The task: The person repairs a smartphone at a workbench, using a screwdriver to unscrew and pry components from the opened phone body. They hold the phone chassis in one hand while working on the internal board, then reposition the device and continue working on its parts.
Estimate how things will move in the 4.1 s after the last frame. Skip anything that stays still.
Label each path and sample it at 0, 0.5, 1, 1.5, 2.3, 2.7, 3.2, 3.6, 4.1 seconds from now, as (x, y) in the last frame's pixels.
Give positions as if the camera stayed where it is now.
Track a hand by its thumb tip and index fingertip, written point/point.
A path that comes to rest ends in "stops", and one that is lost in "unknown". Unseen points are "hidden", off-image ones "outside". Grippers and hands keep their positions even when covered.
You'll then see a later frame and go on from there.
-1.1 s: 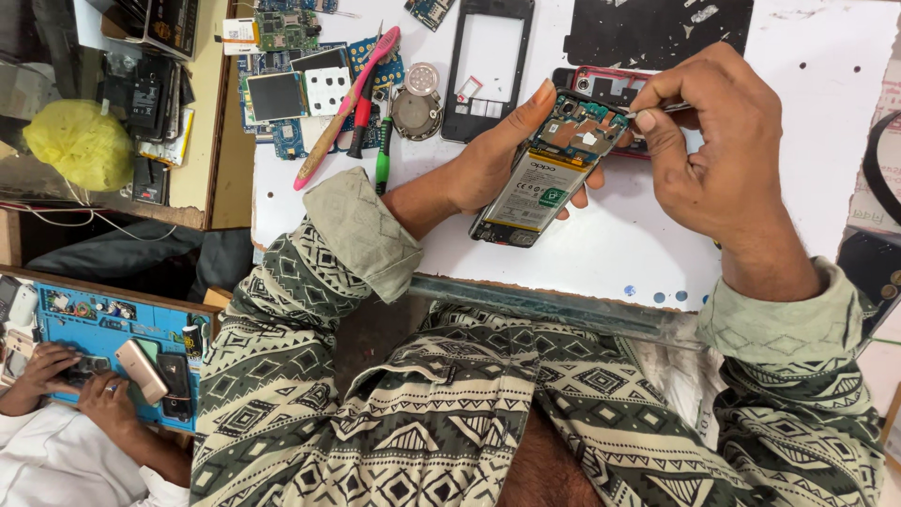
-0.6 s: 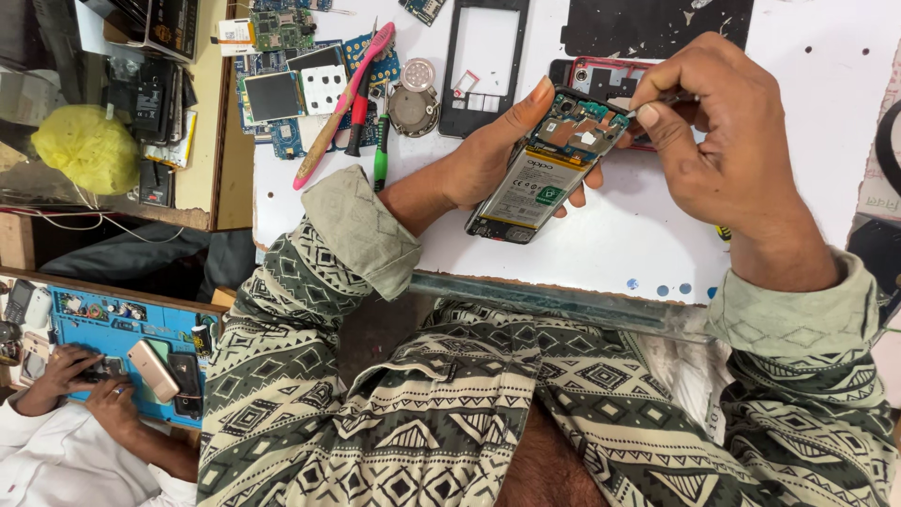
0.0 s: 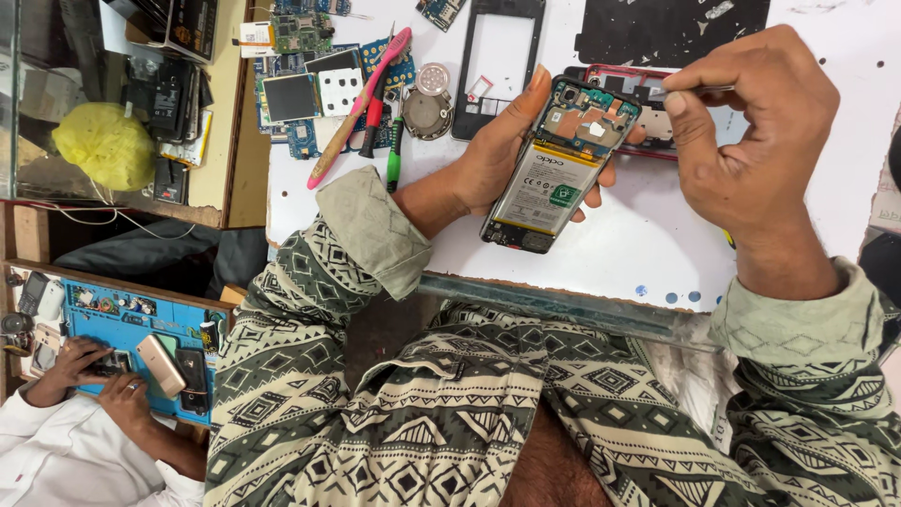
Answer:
opened Oppo smartphone: (559, 165) (557, 158) (553, 191) (549, 198) (536, 214) (540, 213) (553, 159) (559, 153) (554, 137)
thin metal pry tool: (695, 92) (702, 88) (655, 106) (649, 121) (628, 140) (628, 139) (684, 89) (669, 93) (664, 91)
left hand: (531, 73)/(628, 134) (506, 55)/(629, 118) (529, 83)/(623, 160) (545, 97)/(614, 173) (582, 161)/(595, 212) (578, 163)/(593, 207) (567, 104)/(623, 117) (563, 117)/(613, 87) (552, 91)/(608, 65)
right hand: (681, 94)/(685, 88) (683, 85)/(688, 84) (635, 107)/(645, 91) (617, 118)/(627, 113) (614, 150)/(616, 144) (615, 145)/(620, 143) (672, 86)/(677, 88) (662, 92)/(662, 92) (662, 96)/(653, 83)

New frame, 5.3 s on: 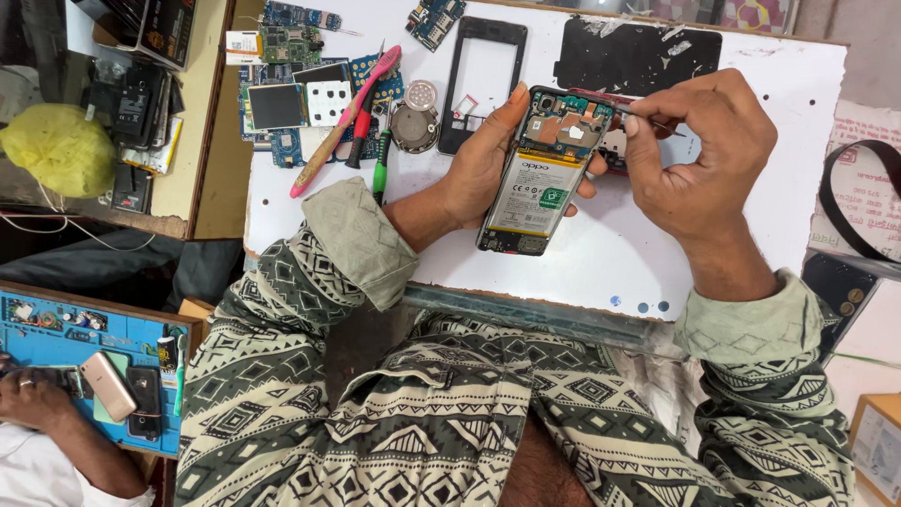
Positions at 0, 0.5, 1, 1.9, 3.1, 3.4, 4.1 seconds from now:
opened Oppo smartphone: (545, 170) (547, 171) (545, 184) (544, 180) (546, 187) stops
left hand: (514, 89)/(600, 122) (521, 94)/(602, 129) (532, 106)/(603, 152) (533, 106)/(603, 145) (531, 108)/(605, 150) (533, 107)/(605, 154) (537, 115)/(605, 162)
right hand: (637, 110)/(644, 107) (633, 117)/(636, 110) (631, 129)/(635, 138) (628, 122)/(633, 121) (647, 116)/(650, 115) (632, 122)/(638, 119) (614, 131)/(623, 129)

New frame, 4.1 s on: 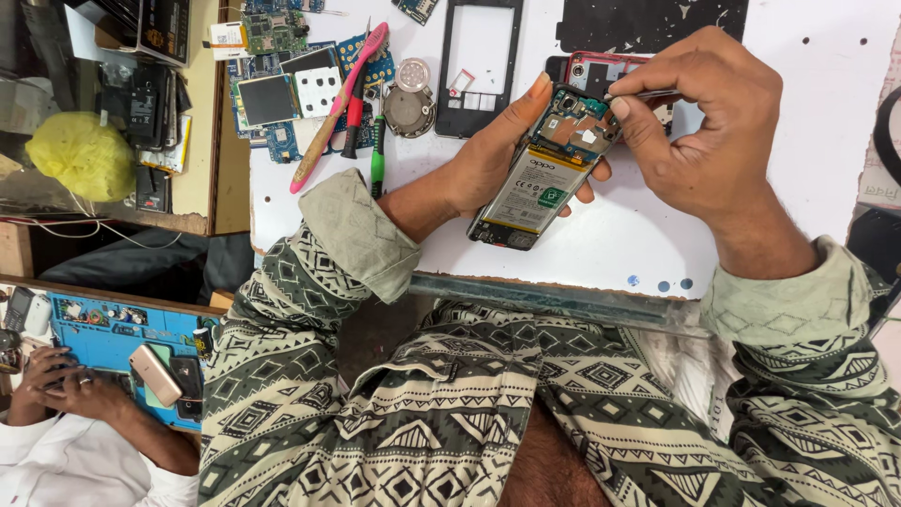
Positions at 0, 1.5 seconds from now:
left hand: (530, 84)/(611, 129) (561, 105)/(615, 148)

